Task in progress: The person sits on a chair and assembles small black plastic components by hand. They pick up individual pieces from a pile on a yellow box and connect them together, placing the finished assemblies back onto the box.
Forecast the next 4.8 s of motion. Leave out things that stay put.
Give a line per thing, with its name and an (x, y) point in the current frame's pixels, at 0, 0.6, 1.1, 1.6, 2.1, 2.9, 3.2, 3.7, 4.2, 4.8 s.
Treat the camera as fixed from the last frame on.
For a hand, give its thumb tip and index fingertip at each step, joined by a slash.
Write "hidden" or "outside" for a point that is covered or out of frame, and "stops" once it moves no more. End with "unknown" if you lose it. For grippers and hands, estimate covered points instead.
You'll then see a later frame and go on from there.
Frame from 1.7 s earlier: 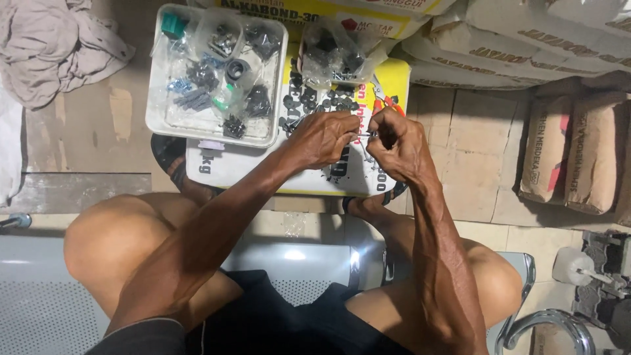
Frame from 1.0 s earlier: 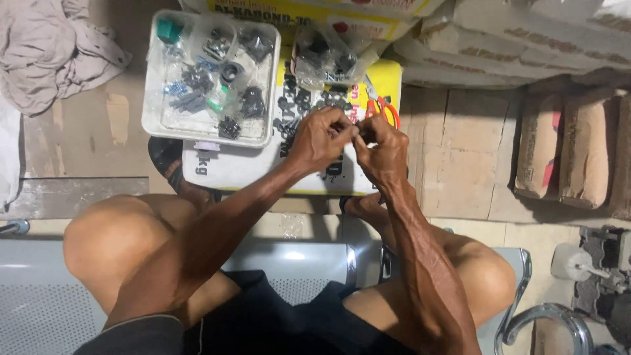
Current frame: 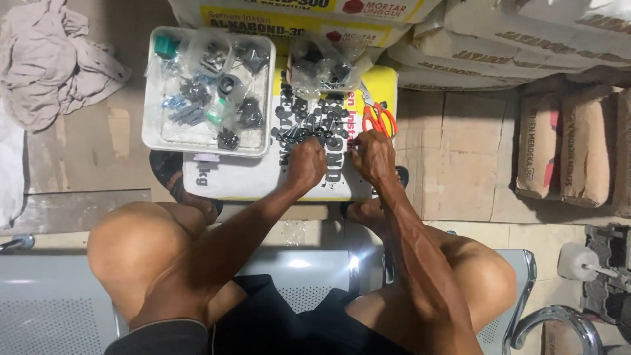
thin nail with black washer: hidden hidden (341, 137) (347, 134) (355, 145) hidden hidden hidden hidden hidden
thin nail with black washer: hidden hidden hidden hidden hidden hidden hidden hidden (325, 130) (343, 137)
left hand: (321, 150)/(318, 157) (316, 150)/(311, 154) (336, 134)/(337, 130) (344, 132)/(344, 131) (350, 141)/(351, 142) (308, 158)/(310, 157) (310, 156)/(310, 155) (311, 152)/(314, 152) (316, 133)/(319, 127) (338, 136)/(338, 138)
right hand: (353, 152)/(355, 145) (332, 138)/(333, 131) (347, 139)/(340, 133) (347, 141)/(351, 136) (357, 151)/(358, 150) (358, 150)/(356, 153) (327, 127)/(319, 123) (329, 136)/(326, 136) (336, 131)/(332, 132) (342, 134)/(346, 134)

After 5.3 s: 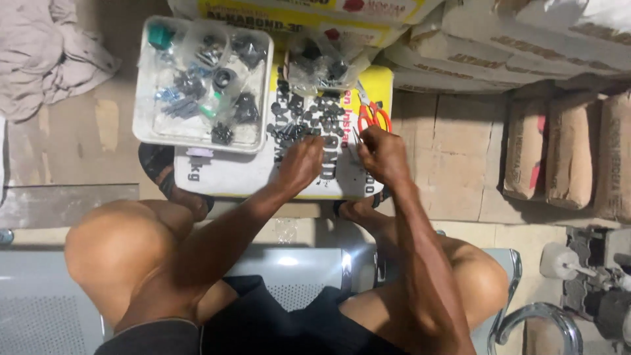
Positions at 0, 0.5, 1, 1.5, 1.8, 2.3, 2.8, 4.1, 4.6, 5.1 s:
thin nail with black washer: hidden hidden (323, 128) (341, 125) (346, 134) (357, 145) hidden hidden hidden hidden
thin nail with black washer: hidden hidden hidden hidden hidden hidden hidden (347, 126) (345, 137) (353, 144)
left hand: (320, 149)/(319, 149) (313, 155)/(310, 157) (316, 130)/(317, 125) (336, 127)/(338, 123) (344, 131)/(341, 127) (327, 143)/(324, 141) (312, 151)/(308, 154) (343, 125)/(342, 126) (341, 135)/(340, 134) (344, 138)/(344, 139)
right hand: (361, 146)/(361, 139) (330, 135)/(331, 132) (328, 134)/(326, 124) (344, 129)/(341, 120) (345, 139)/(348, 134) (360, 143)/(358, 137) (334, 133)/(334, 129) (346, 129)/(347, 125) (346, 137)/(346, 132) (359, 157)/(356, 152)

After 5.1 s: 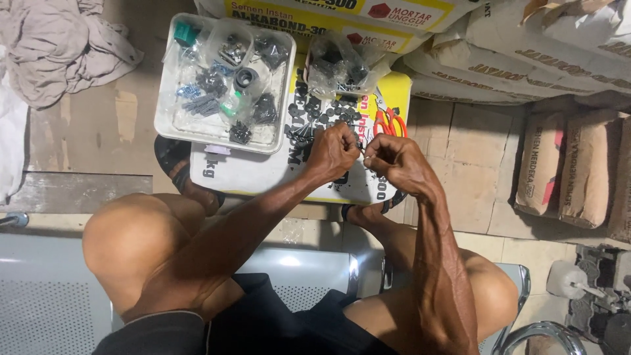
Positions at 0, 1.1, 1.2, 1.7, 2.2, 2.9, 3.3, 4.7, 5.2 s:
small round black washer: hidden hidden hidden (351, 136) (358, 129) (361, 142) (365, 143) (321, 141) hidden
left hand: (353, 144)/(353, 145) (314, 167)/(310, 175) (316, 166)/(311, 175) (341, 136)/(343, 135) (351, 132)/(355, 130) (358, 140)/(357, 139) (363, 139)/(360, 140) (315, 163)/(317, 166) (308, 172)/(311, 170)
right hand: (368, 164)/(366, 159) (317, 138)/(313, 132) (313, 138)/(312, 135) (354, 137)/(354, 128) (363, 137)/(362, 121) (362, 146)/(367, 142) (370, 152)/(372, 146) (320, 143)/(320, 139) (310, 142)/(311, 141)

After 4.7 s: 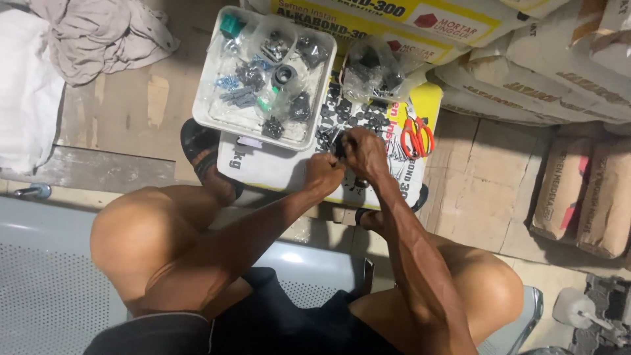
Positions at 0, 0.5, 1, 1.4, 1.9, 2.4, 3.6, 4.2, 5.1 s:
small round black washer: hidden hidden (383, 144) (392, 153) (397, 139) (405, 158) hidden hidden hidden
left hand: (338, 167)/(340, 170) (330, 174)/(333, 173) (362, 146)/(366, 144) (386, 146)/(389, 148) (390, 139)/(394, 135) (377, 143)/(378, 140) (337, 157)/(344, 155) (387, 126)/(385, 128) (384, 137)/(389, 135)
right hand: (346, 147)/(346, 144) (335, 146)/(336, 144) (384, 149)/(382, 151) (405, 152)/(400, 153) (395, 142)/(397, 144) (409, 156)/(410, 159) (363, 134)/(362, 135) (403, 132)/(402, 131) (405, 139)/(403, 139)

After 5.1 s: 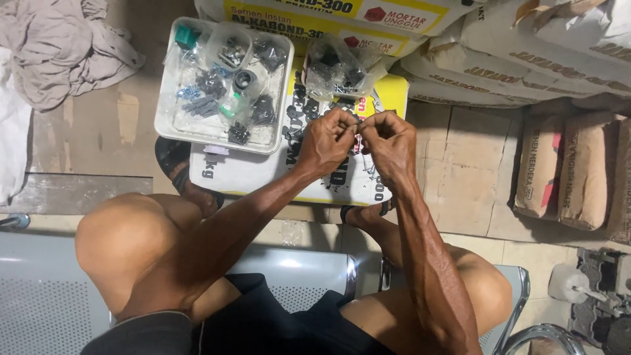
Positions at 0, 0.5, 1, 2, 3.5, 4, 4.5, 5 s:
thin nail with black washer: (359, 124) (368, 147) hidden hidden hidden hidden hidden hidden
thin nail with black washer: hidden hidden hidden (365, 125) (353, 141) hidden hidden hidden
left hand: (348, 129)/(352, 127) (324, 145)/(322, 146) (311, 159)/(311, 165) (351, 134)/(355, 130) (348, 128)/(345, 131) (332, 130)/(331, 136) (323, 158)/(322, 156) (318, 153)/(316, 155)
right hand: (365, 129)/(363, 129) (373, 143)/(372, 144) (330, 138)/(334, 136) (370, 128)/(369, 124) (358, 151)/(360, 147) (359, 145)/(358, 145) (364, 176)/(366, 166) (369, 171)/(370, 168)

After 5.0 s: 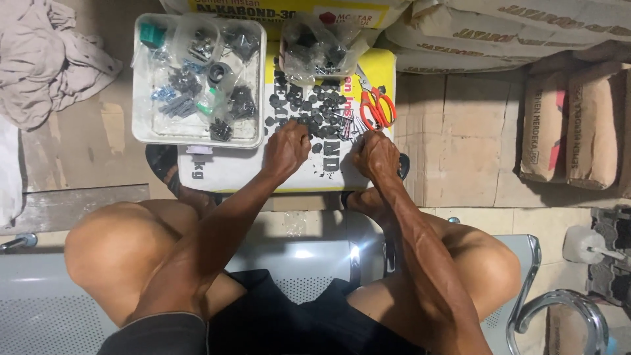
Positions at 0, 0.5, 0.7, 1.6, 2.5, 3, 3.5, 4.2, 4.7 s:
thin metal nail: hidden (334, 133) (332, 133) (325, 135) (320, 129) (320, 115) (306, 106) hidden hidden
left hand: (305, 140)/(303, 142) (303, 140)/(305, 138) (303, 140)/(309, 139) (303, 139)/(307, 138) (310, 125)/(314, 124) (312, 111)/(316, 110) (297, 106)/(304, 106) (309, 115)/(314, 122) (314, 151)/(315, 152)
right hand: (360, 153)/(361, 150) (338, 143)/(337, 142) (338, 142)/(336, 142) (332, 144)/(331, 146) (327, 137)/(326, 140) (329, 122)/(330, 118) (307, 112)/(310, 105) (347, 134)/(348, 131) (343, 140)/(346, 138)

